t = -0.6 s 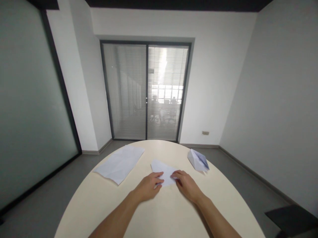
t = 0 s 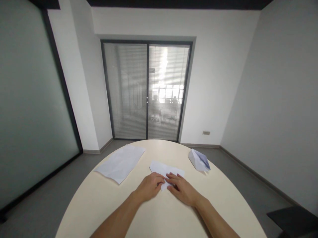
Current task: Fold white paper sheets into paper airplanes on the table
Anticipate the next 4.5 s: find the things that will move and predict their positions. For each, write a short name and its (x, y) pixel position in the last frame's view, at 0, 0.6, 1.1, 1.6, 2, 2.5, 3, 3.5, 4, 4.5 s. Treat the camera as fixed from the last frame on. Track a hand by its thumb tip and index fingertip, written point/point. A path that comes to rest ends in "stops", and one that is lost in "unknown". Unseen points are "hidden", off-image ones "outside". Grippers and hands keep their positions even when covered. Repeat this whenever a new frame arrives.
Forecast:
partly folded white paper sheet: (166, 174) (166, 178) (166, 178) (167, 178) (166, 177) (167, 178) (167, 178) (166, 178) (167, 181) (168, 183)
left hand: (161, 184)/(167, 183) (163, 189)/(166, 184) (164, 190)/(166, 178) (163, 190)/(166, 178) (163, 190)/(167, 179) (163, 190)/(167, 180) (163, 189)/(164, 176) (167, 191)/(163, 174) (164, 191)/(164, 181) (164, 194)/(165, 186)
right hand: (169, 187)/(163, 178) (171, 184)/(168, 175) (169, 187)/(168, 174) (175, 179)/(175, 171) unknown

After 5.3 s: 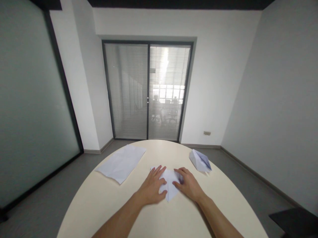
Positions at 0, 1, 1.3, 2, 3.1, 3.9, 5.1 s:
left hand: (165, 194)/(167, 185) (167, 193)/(169, 187) (166, 193)/(170, 186) (165, 191)/(170, 180) (168, 187)/(168, 175) stops
right hand: (175, 182)/(174, 170) (175, 183)/(172, 178) (175, 183)/(172, 181) (174, 183)/(171, 180) (169, 187)/(168, 174) unknown

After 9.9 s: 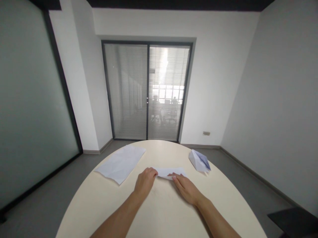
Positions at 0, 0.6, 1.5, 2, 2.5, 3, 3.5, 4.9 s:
left hand: (154, 174)/(158, 176) (153, 175)/(157, 176) (157, 174)/(157, 175) (167, 189)/(164, 175) (165, 191)/(163, 176) (162, 184)/(162, 175) (160, 179)/(161, 174) (160, 185)/(161, 175)
right hand: (173, 178)/(167, 174) (171, 180)/(165, 178) (169, 191)/(163, 182) (170, 191)/(164, 182) (172, 184)/(167, 180) (175, 183)/(168, 180) (175, 184)/(169, 180) (178, 182)/(170, 182)

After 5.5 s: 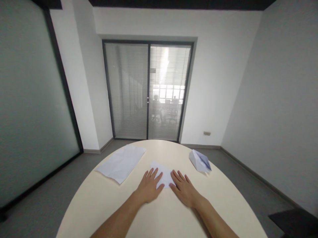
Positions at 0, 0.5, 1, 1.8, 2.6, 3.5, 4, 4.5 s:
partly folded white paper sheet: (166, 177) (166, 178) (165, 178) (165, 174) (164, 171) (163, 166) (163, 168) (164, 169)
left hand: (164, 185)/(163, 174) (165, 189)/(163, 175) (166, 190)/(163, 174) (160, 183)/(163, 176) (163, 183)/(165, 185) (153, 168)/(155, 168) (153, 166)/(153, 165) (151, 164)/(150, 164)
right hand: (170, 184)/(170, 173) (171, 183)/(170, 173) (169, 190)/(165, 179) (174, 184)/(169, 182) (171, 184)/(167, 185) (186, 169)/(175, 172) (183, 170)/(173, 168) (185, 166)/(184, 166)

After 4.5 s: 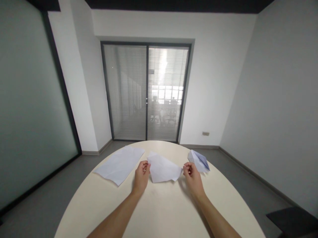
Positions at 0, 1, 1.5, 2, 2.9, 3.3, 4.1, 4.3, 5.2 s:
partly folded white paper sheet: (163, 169) (162, 168) (163, 175) (164, 179) (164, 184) (166, 185) (165, 185) (166, 186) (168, 184)
left hand: (150, 164)/(149, 164) (150, 165)/(148, 168) (148, 165)/(149, 169) (147, 175)/(147, 174) (148, 175)/(152, 175) (150, 177)/(156, 177) (160, 179)/(162, 180) (160, 183)/(166, 182) (166, 191)/(170, 179)
right hand: (184, 166)/(184, 166) (178, 172)/(177, 163) (176, 174)/(177, 166) (179, 179)/(175, 172) (179, 179)/(174, 177) (180, 180)/(172, 178) (168, 190)/(165, 175) (169, 188)/(168, 174) (169, 187)/(170, 173)

